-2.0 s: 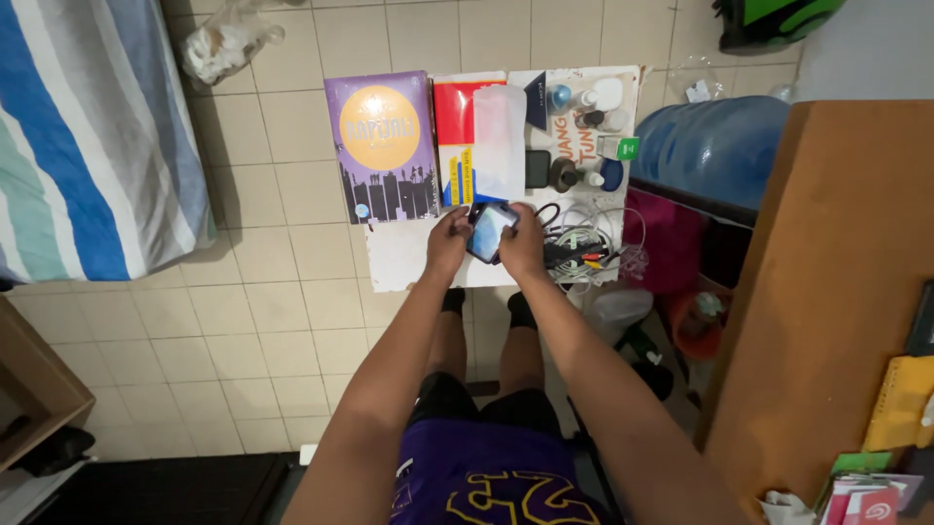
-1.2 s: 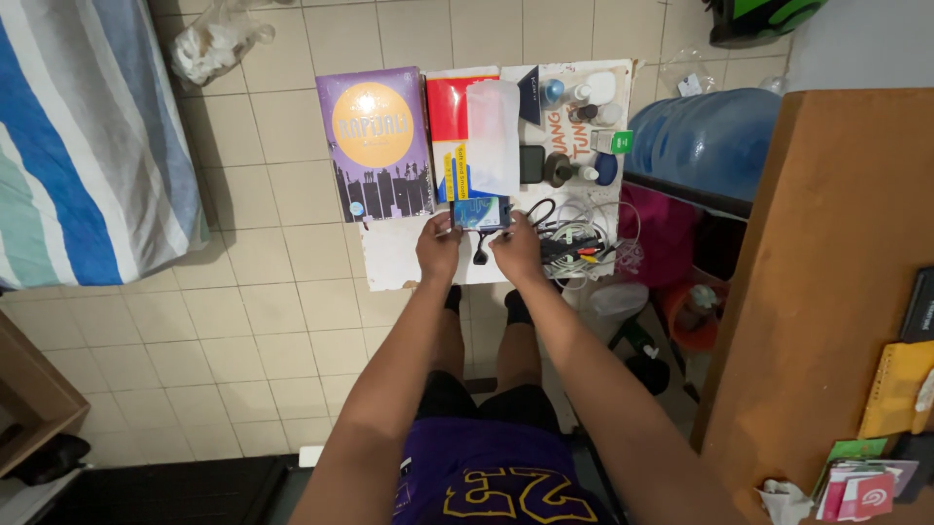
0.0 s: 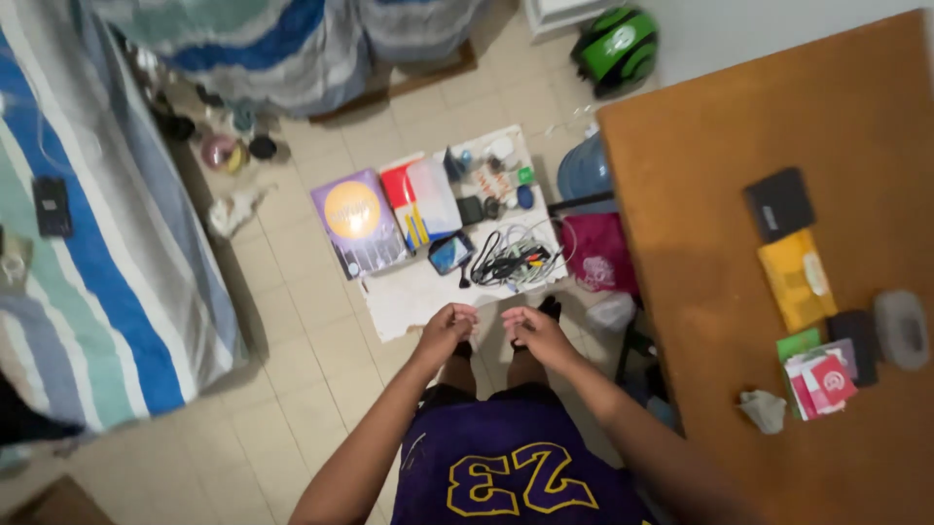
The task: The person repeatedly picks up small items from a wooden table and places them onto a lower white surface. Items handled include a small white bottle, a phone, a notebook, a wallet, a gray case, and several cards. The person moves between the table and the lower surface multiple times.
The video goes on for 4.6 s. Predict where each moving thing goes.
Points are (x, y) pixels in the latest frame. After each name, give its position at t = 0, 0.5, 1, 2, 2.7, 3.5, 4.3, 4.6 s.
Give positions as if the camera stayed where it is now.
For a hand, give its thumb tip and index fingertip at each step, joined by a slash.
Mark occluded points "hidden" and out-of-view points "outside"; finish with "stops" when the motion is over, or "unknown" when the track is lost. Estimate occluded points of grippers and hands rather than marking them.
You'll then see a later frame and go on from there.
yellow notebook: (797, 280) (797, 280) (797, 280) (793, 283) (691, 274) (507, 305) (415, 303) (398, 291)
left hand: (471, 323)/(476, 313) (563, 305)/(568, 291) (674, 299)/(674, 290) (763, 262)/(754, 245) (666, 274)/(655, 247) (470, 316)/(464, 310) (391, 319)/(376, 308) (377, 306)/(370, 299)
right hand: (515, 329)/(505, 315) (607, 333)/(600, 311) (751, 352)/(749, 329) (822, 329)/(833, 320) (741, 296)/(756, 271) (553, 296)/(546, 274) (444, 298)/(441, 279) (426, 289)/(421, 271)

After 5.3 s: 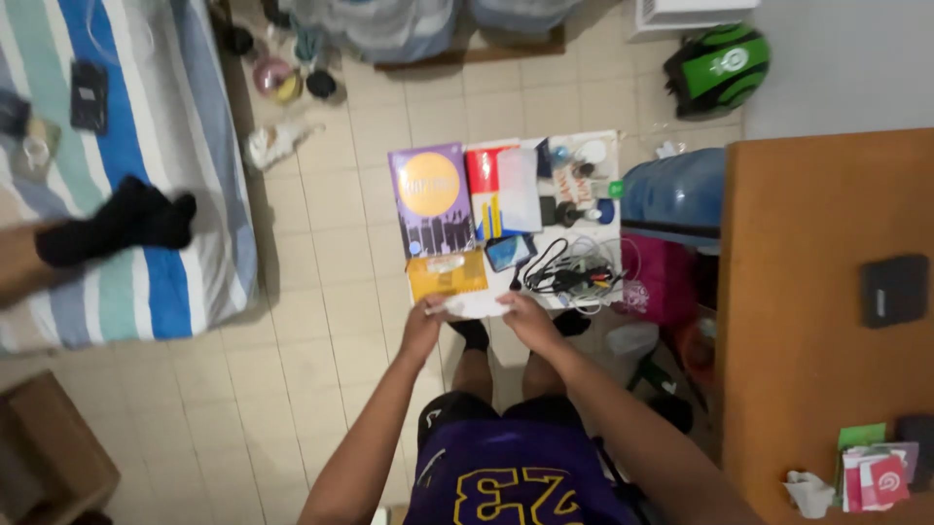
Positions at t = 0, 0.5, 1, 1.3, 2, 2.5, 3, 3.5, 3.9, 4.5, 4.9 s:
black wallet: (893, 290) (893, 290) (893, 290) (893, 290) (893, 290) (869, 300) (794, 328) (689, 336) (579, 338) (495, 326) (465, 304)
left hand: (445, 310)/(445, 298) (570, 343)/(571, 328) (778, 387)/(781, 373) (834, 382)/(827, 369) (879, 292)/(879, 268) (861, 288)/(857, 266) (783, 316)/(768, 299) (678, 340)/(664, 321) (559, 343)/(550, 335) (473, 333)/(467, 321) (448, 309)/(440, 298)
right hand: (501, 311)/(496, 296) (626, 366)/(620, 344) (820, 441)/(819, 415) (871, 443)/(870, 419) (915, 368)/(911, 347) (885, 346)/(884, 334) (834, 359)/(823, 353) (721, 347)/(715, 333) (601, 339)/(607, 329) (516, 331)/(513, 319) (483, 309)/(482, 297)

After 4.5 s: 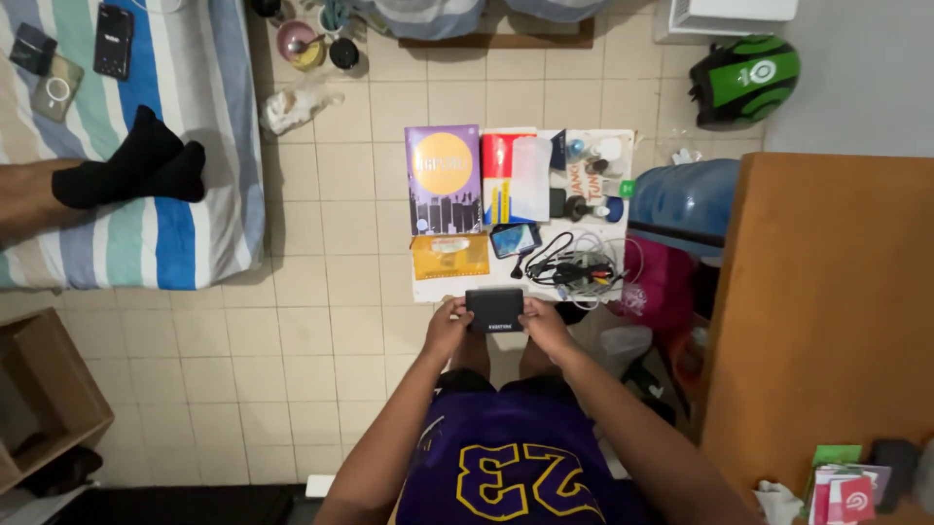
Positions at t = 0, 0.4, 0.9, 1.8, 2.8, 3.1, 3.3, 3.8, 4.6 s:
black wallet: (495, 309) (467, 285) (450, 256) stops
left hand: (472, 313)/(467, 301) (450, 287)/(444, 276) (437, 260)/(425, 248) (423, 264)/(410, 257) (462, 290)/(458, 279) (533, 328)/(535, 313) (614, 346)/(618, 332) (785, 421)/(786, 409) (925, 449)/(931, 426)
right hand: (515, 317)/(513, 304) (485, 292)/(485, 280) (466, 269)/(470, 249) (473, 279)/(485, 258) (499, 299)/(497, 280) (590, 350)/(586, 331) (662, 391)/(659, 369) (816, 483)/(815, 463) outside

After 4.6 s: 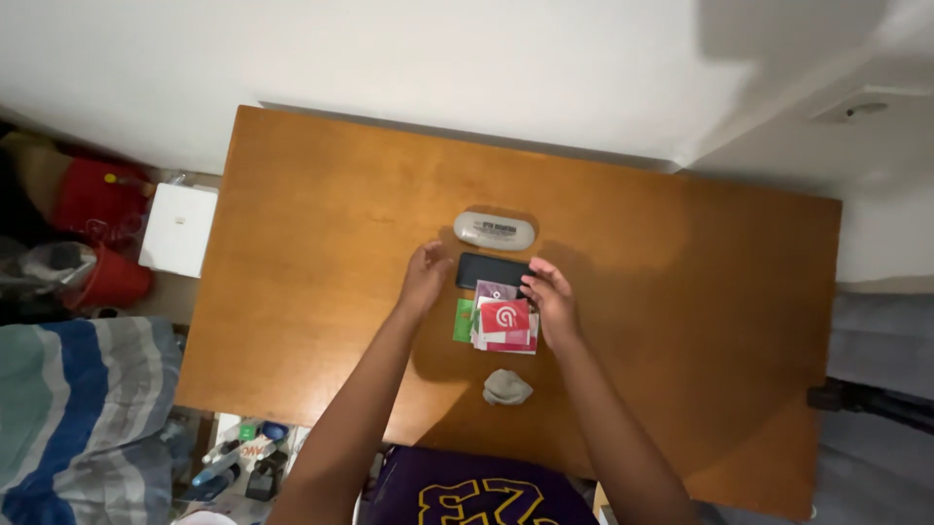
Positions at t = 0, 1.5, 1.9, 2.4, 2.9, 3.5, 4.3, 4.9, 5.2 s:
gray glasses case: (495, 230) (343, 475) outside outside outside stops
left hand: (452, 260)/(441, 241) (317, 520)/(312, 509) outside outside outside outside outside outside (305, 514)/(308, 495)
right hand: (532, 282)/(533, 261) (354, 461)/(349, 435) outside/(322, 504) outside outside outside outside outside (358, 499)/(350, 474)

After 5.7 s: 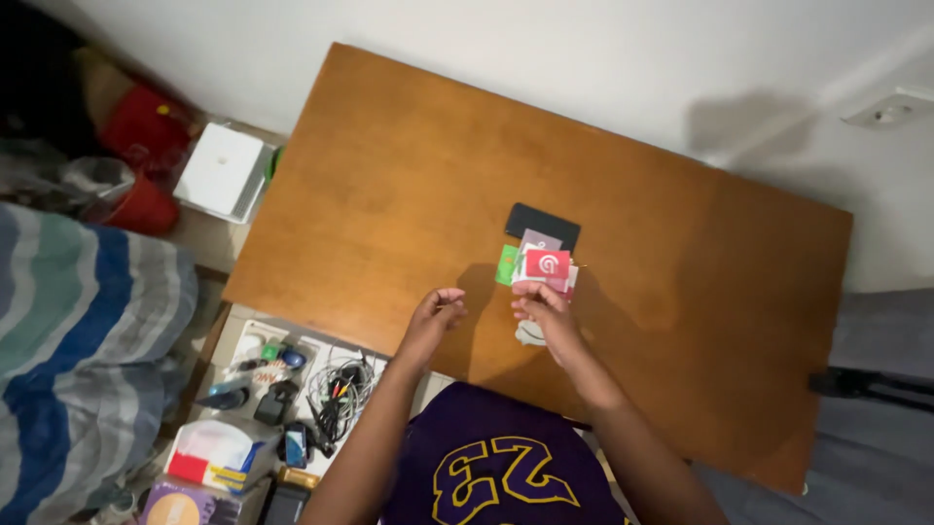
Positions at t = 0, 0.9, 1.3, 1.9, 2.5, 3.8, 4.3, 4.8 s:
black smartphone: (543, 225) (537, 223) (535, 205) (490, 263) (374, 347) outside outside (266, 523)
left hand: (459, 305)/(460, 293) (512, 225)/(503, 213) (510, 205)/(503, 192) (450, 280)/(443, 267) (343, 387)/(333, 375) outside outside outside
right hand: (522, 301)/(516, 286) (565, 239)/(570, 226) (566, 223)/(575, 198) (526, 262)/(533, 242) (405, 330)/(401, 304) (298, 508)/(293, 484) (298, 502)/(289, 488) (270, 514)/(265, 498)

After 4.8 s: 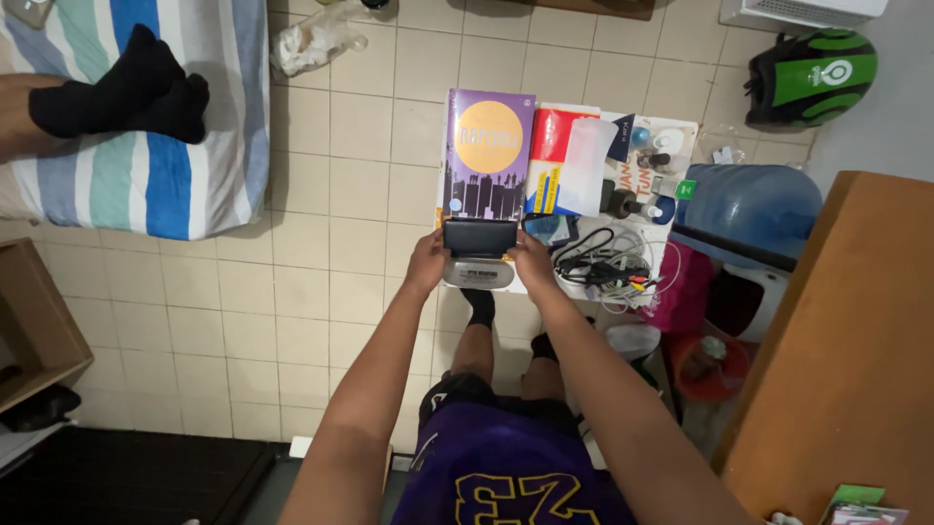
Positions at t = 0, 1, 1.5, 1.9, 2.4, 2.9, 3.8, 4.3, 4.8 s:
red card with white logo: outside outside outside outside outside outside outside outside (792, 458)
left hand: (453, 248)/(446, 227) (665, 386)/(676, 367) (826, 506)/(831, 488) outside (784, 523)/(784, 504) (777, 517)/(777, 500) (839, 515)/(840, 503) (854, 524)/(854, 507) (771, 445)/(772, 430)
right hand: (504, 251)/(507, 229) (752, 446)/(748, 412) outside outside outside outside outside outside (820, 491)/(834, 476)

